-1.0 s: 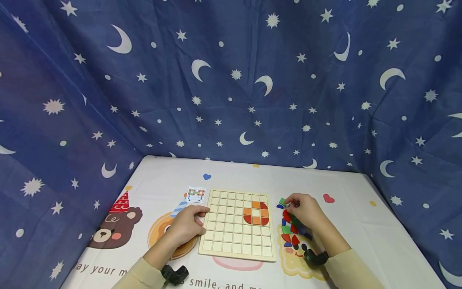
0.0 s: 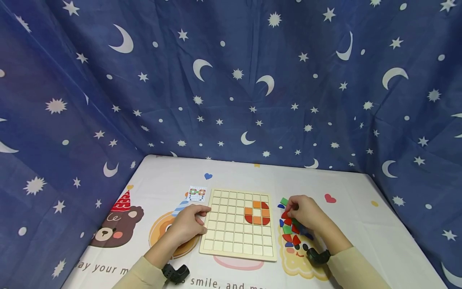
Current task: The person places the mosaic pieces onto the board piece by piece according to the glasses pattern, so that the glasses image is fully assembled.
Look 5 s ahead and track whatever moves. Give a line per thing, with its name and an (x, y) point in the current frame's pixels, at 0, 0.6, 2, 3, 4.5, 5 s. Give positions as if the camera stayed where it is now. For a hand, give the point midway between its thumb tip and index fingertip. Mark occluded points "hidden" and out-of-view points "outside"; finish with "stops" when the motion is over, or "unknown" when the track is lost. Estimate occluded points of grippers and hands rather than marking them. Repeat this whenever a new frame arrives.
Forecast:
red quarter-circle tile: (285, 215) (266, 208) (249, 204) stops
right hand: (286, 213) (269, 206) (249, 202) (248, 211) (280, 224) (276, 224)

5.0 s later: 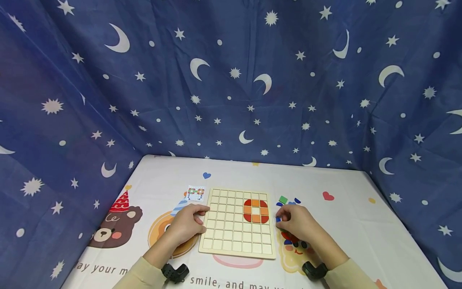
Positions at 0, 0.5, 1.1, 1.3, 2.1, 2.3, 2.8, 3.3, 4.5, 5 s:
blue semicircle tile: (279, 220) (268, 227) (264, 228) stops
blue semicircle tile: (299, 214) (299, 214) (299, 214) (299, 214) (299, 214) (299, 214) (299, 214) (298, 213) (269, 234) (266, 237)
right hand: (275, 222) (265, 229) (267, 230) (265, 231) (287, 220) (295, 218) (299, 215) (297, 215) (266, 238) (263, 240)

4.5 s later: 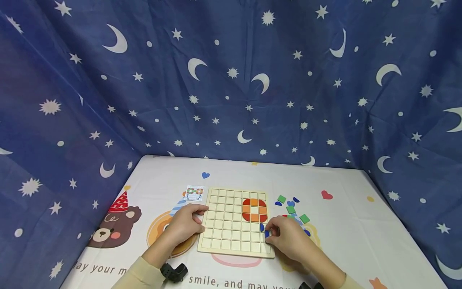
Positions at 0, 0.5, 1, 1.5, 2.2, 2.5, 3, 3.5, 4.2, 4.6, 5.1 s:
blue semicircle tile: (307, 232) (307, 232) (307, 232) (307, 232) (307, 232) (303, 231) (303, 232) (303, 240) (303, 240) (300, 240) (272, 242)
right hand: (264, 237) (261, 239) (264, 239) (290, 234) (308, 231) (302, 232) (303, 235) (303, 237) (300, 243) (296, 242) (269, 243)

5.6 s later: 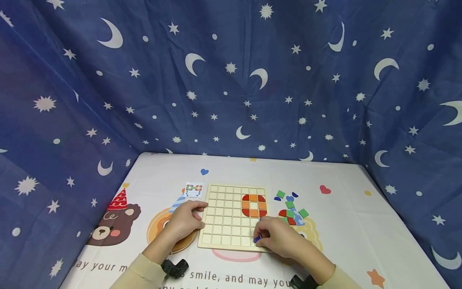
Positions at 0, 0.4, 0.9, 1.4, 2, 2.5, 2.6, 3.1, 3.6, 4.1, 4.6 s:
green square tile: (290, 214) (290, 214) (290, 214) (290, 214) (290, 214) (290, 214) (290, 214) (290, 213) (290, 215) (278, 211) (249, 204)
right hand: (254, 242) (255, 241) (254, 242) (254, 242) (262, 236) (286, 221) (289, 218) (291, 215) (292, 215) (279, 209) (251, 203)

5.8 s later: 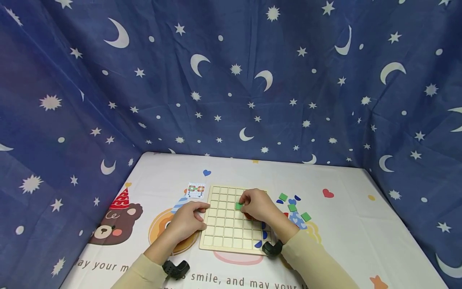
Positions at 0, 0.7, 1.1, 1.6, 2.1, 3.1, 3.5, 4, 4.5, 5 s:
green square tile: (306, 217) (306, 217) (306, 217) (306, 217) (306, 217) (306, 216) (296, 214) (262, 207) (239, 206) (232, 206)
right hand: (240, 208) (256, 218) (268, 232) (267, 236) (281, 231) (305, 217) (296, 216) (262, 208) (240, 207) (231, 207)

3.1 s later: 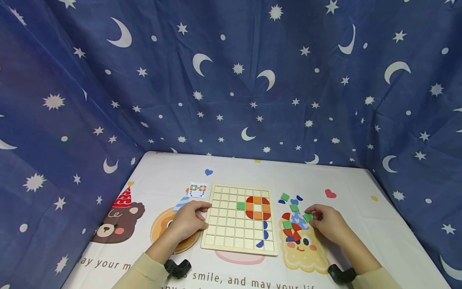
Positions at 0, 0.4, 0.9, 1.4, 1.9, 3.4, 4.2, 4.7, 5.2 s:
green square tile: (308, 217) (298, 214) (264, 207) (241, 206) (234, 205) stops
right hand: (307, 218) (298, 216) (264, 208) (241, 207) (233, 207) (255, 204) (286, 215) (285, 218) (278, 216)

